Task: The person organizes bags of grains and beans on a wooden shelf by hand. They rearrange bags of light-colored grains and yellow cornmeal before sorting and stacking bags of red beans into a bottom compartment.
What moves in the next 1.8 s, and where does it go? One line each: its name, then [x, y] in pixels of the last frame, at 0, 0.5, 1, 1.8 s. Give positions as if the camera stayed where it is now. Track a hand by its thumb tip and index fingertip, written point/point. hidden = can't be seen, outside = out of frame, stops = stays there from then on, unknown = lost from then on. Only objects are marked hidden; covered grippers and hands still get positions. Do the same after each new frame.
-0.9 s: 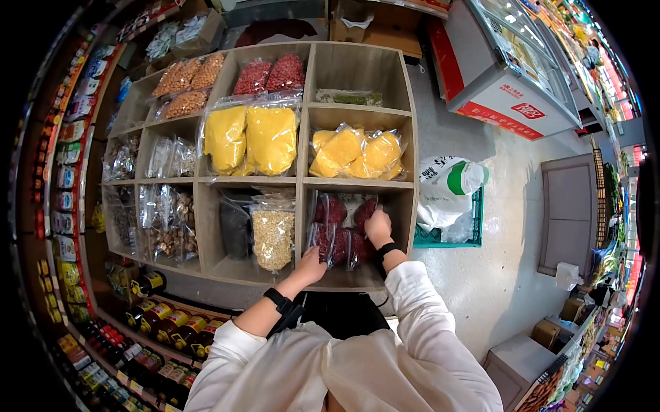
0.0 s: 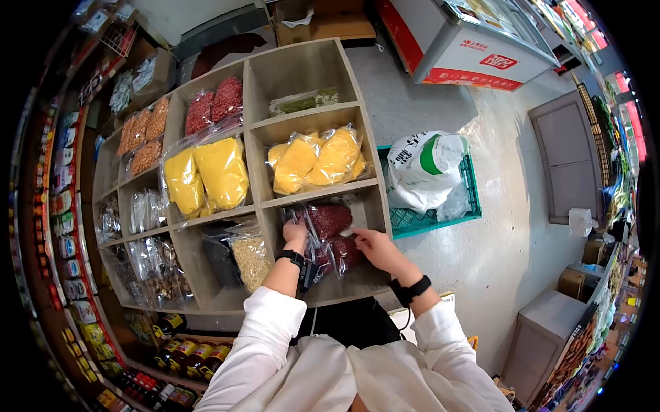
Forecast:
left hand: [301, 214]/[299, 218] [299, 215]/[304, 215] [294, 213]/[292, 211] [299, 244]/[293, 231]
right hand: [360, 239]/[354, 227] [370, 248]/[363, 235] [356, 262]/[344, 251] [338, 276]/[332, 259]

